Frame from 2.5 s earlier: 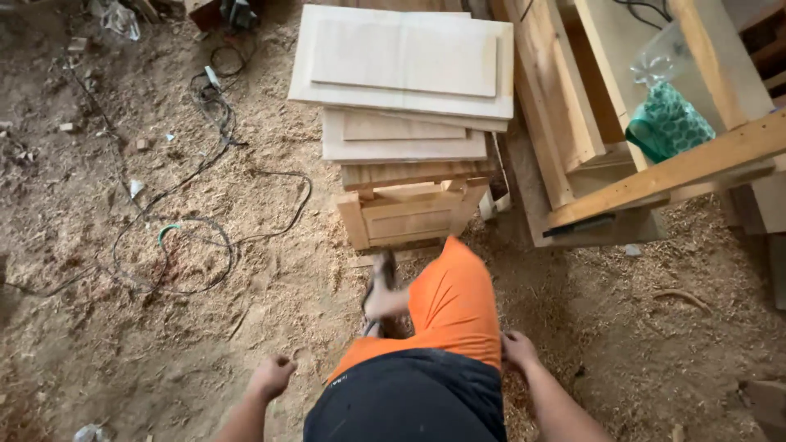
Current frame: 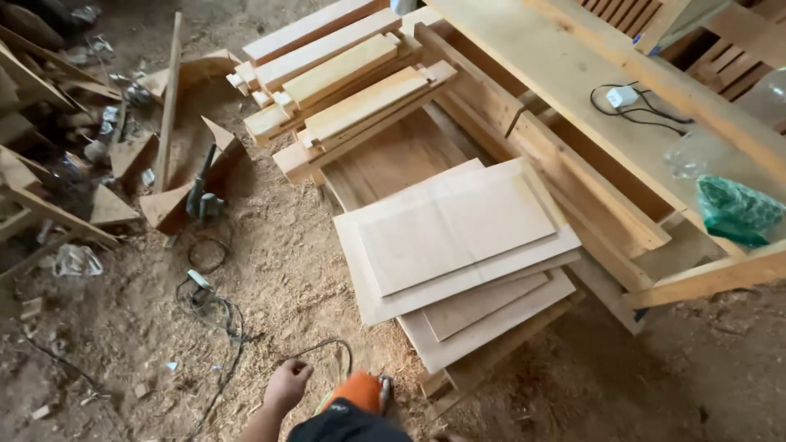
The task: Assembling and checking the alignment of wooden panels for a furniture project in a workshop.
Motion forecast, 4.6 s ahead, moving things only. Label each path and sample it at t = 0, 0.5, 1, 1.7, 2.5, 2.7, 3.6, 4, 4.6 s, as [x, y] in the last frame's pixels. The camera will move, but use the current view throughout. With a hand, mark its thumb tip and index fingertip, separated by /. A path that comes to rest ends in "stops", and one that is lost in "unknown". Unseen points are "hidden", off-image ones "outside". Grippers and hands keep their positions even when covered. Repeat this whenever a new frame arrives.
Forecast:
pale raised wooden panel: [457, 236] [457, 236] [457, 236] [457, 236] [457, 236] [453, 235] [447, 228] stops
bundle of tenoned wooden rails: [366, 113] [366, 113] [366, 113] [367, 109] [349, 132] [351, 136] [343, 128] stops
left hand: [315, 368]/[308, 369] [282, 190]/[280, 192] [308, 120]/[302, 121] [321, 128]/[323, 141] [302, 161]/[308, 166] [301, 161]/[311, 172] [298, 153]/[308, 161] stops

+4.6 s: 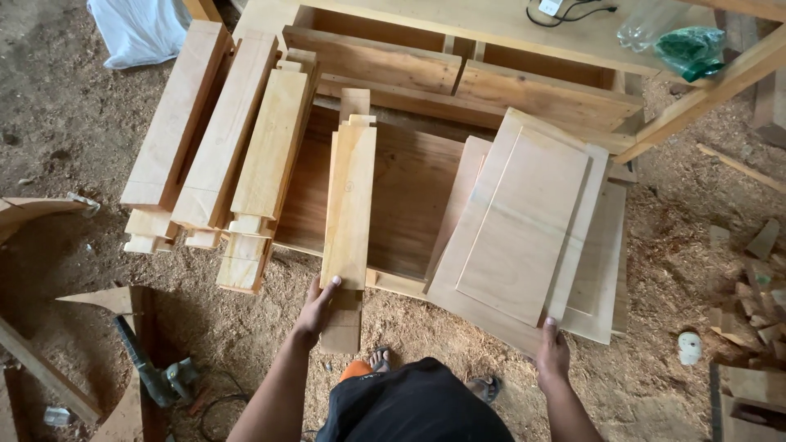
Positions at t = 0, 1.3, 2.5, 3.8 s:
bundle of tenoned wooden rails: [350, 214] [349, 212] [348, 233] [347, 234]
left hand: [336, 279]/[333, 273] [331, 280]/[327, 273] [331, 265]/[348, 267] [336, 266]/[343, 265]
right hand: [551, 319]/[546, 329] [553, 320]/[545, 328] [545, 311]/[533, 324] [529, 318]/[516, 343]

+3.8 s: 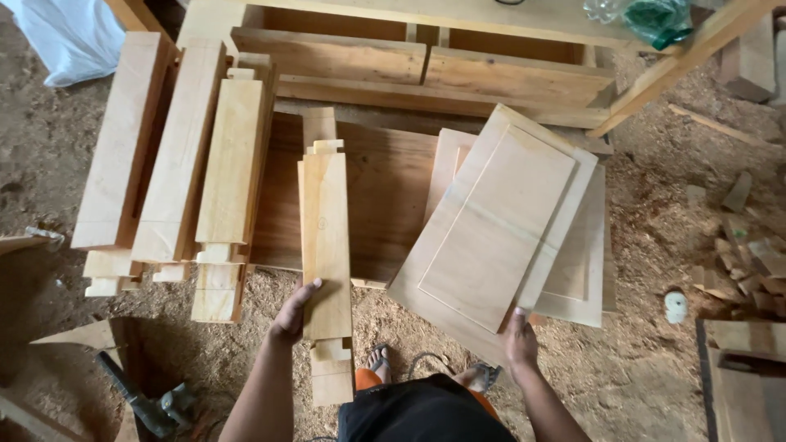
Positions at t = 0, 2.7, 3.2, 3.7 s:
pale raised wooden panel: [496, 231] hidden [514, 238] [504, 239]
left hand: [318, 284]/[327, 280] [320, 281]/[316, 267] [320, 281]/[334, 276] [315, 286]/[332, 279]

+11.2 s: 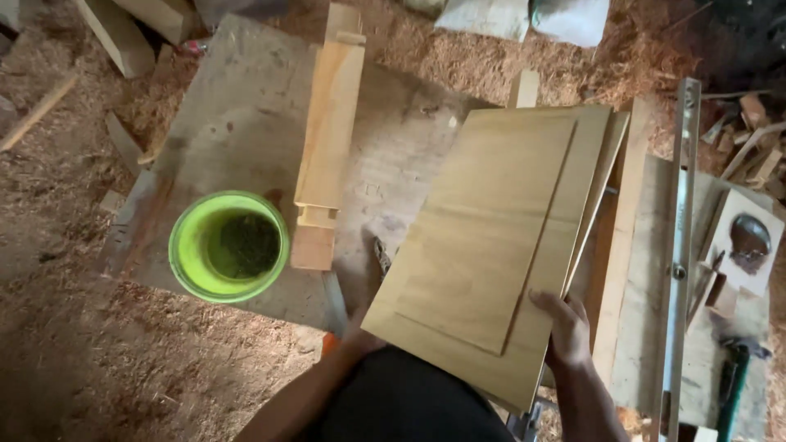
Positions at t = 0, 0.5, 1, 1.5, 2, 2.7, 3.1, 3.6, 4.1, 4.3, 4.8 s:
pale raised wooden panel: [491, 252] [496, 286] [366, 380] outside outside outside outside outside outside outside [410, 371]
pale raised wooden panel with knots: [599, 196] [620, 213] hidden hidden hidden hidden hidden outside outside hidden hidden
metal try square: [335, 304] [320, 321] hidden hidden hidden hidden hidden hidden hidden hidden [373, 312]
left hand: [400, 335]/[400, 306] [372, 335]/[371, 319] outside/[302, 423] outside outside outside outside outside outside outside outside
right hand: [540, 297]/[530, 289] [541, 352]/[533, 340] [452, 426]/[440, 404] outside outside outside outside outside outside [390, 408]/[386, 396] [470, 385]/[449, 375]

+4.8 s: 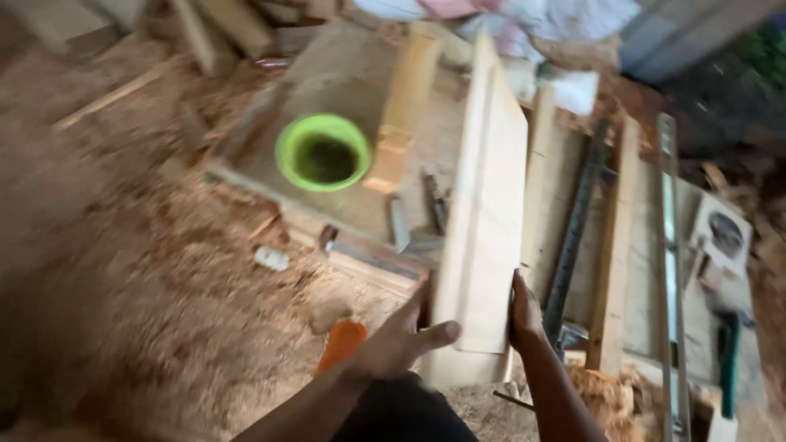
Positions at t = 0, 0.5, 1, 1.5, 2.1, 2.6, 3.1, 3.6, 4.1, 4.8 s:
pale raised wooden panel: [485, 215] [473, 216] [474, 152] [477, 133] [478, 130] [471, 134] [474, 126] stops
metal try square: [408, 239] [408, 239] [408, 239] [408, 239] [408, 239] [408, 239] [408, 239] [421, 235] [424, 227] [424, 227]
metal locking pliers: [436, 204] [436, 204] [436, 204] [436, 204] [436, 204] [436, 204] [436, 204] [417, 213] [424, 216] [424, 216]
left hand: [447, 318]/[455, 288] [413, 228]/[404, 236] [439, 145]/[424, 163] [433, 138]/[424, 152] [437, 134]/[426, 145] [443, 164]/[412, 149] [444, 164]/[425, 135] [417, 218]/[412, 197] [387, 248]/[374, 227] [401, 138]/[385, 118]
right hand: [517, 274]/[495, 276] [508, 243]/[506, 258] [512, 168]/[511, 182] [522, 170]/[523, 171] [441, 208]/[452, 192] [433, 216]/[447, 196] [439, 221]/[455, 197] [431, 233]/[436, 212] [461, 246]/[454, 227] [514, 251]/[517, 239]

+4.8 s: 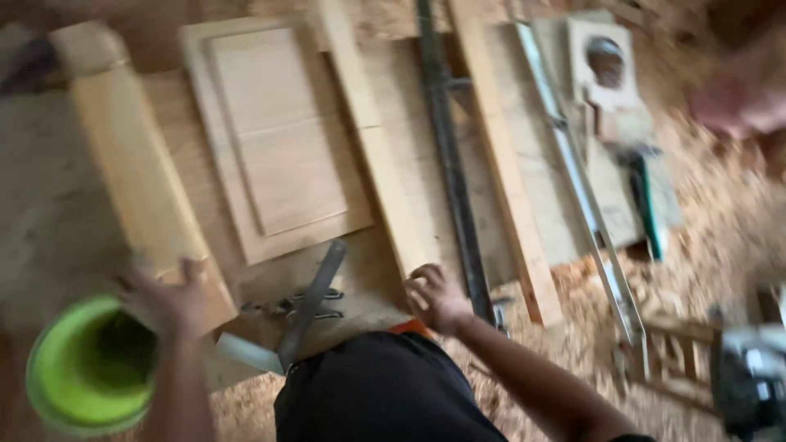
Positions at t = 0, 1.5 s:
left hand: [191, 264]/[146, 260] [433, 327]/[411, 292]
right hand: [410, 297]/[405, 282] [490, 339]/[498, 324]

